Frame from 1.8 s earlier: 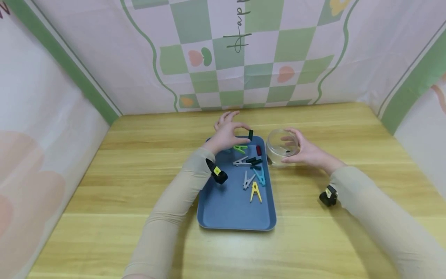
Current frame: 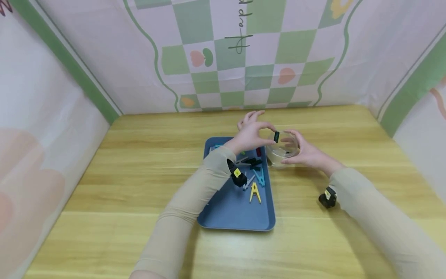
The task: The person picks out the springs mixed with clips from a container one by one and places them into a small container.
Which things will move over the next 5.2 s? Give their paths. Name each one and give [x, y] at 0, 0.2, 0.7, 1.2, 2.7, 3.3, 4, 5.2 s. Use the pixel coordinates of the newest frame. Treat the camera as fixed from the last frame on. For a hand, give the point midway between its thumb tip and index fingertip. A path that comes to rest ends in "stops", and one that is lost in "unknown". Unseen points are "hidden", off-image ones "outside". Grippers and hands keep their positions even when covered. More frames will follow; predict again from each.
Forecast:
short dark green spring: [276, 136] [277, 138] [278, 140] [276, 148] stops
left hand: [285, 137] [286, 139] [287, 140] [286, 138] [283, 130] [273, 125] [267, 135] [266, 150]

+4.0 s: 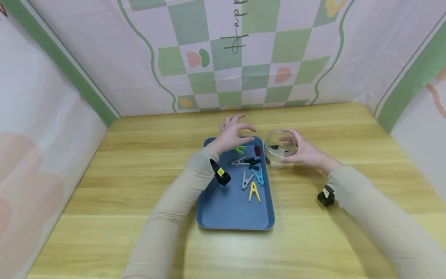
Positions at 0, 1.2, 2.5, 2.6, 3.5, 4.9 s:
left hand: [264, 135] [264, 149] [263, 152] [263, 152] [262, 151] [260, 146]

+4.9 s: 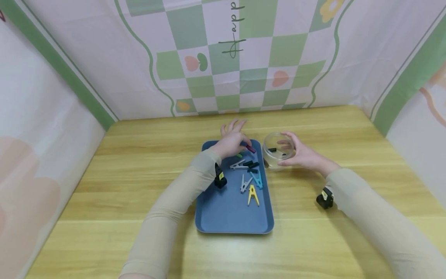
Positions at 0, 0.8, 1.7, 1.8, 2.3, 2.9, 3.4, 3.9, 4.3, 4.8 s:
red spring: [251, 149] [250, 148] [252, 149] [253, 147] [259, 144] [269, 141] stops
left hand: [258, 149] [257, 148] [259, 149] [259, 148] [266, 144] [275, 142] [279, 144] stops

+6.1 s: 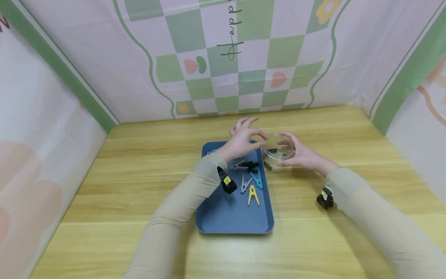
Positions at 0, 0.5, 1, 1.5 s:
left hand: [275, 141] [273, 139] [266, 141] [261, 149]

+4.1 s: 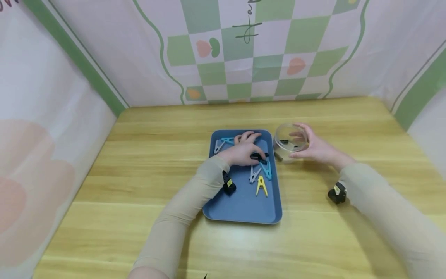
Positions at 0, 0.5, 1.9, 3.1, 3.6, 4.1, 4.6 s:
long dark green spring: [262, 160] [262, 161] [261, 160] [262, 155] [263, 152] [263, 148] [263, 144]
left hand: [270, 161] [270, 162] [269, 159] [270, 154] [270, 151] [271, 148] [271, 145]

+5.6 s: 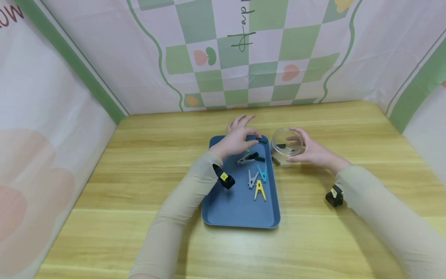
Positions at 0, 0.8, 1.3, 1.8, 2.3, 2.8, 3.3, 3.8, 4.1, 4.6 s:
long dark green spring: [261, 140] [266, 137] [270, 136] [274, 136] [277, 138] [281, 140] [283, 140] [289, 149] stops
left hand: [269, 141] [272, 137] [277, 137] [282, 136] [285, 137] [288, 140] [291, 140] [291, 140] [291, 139] [288, 135]

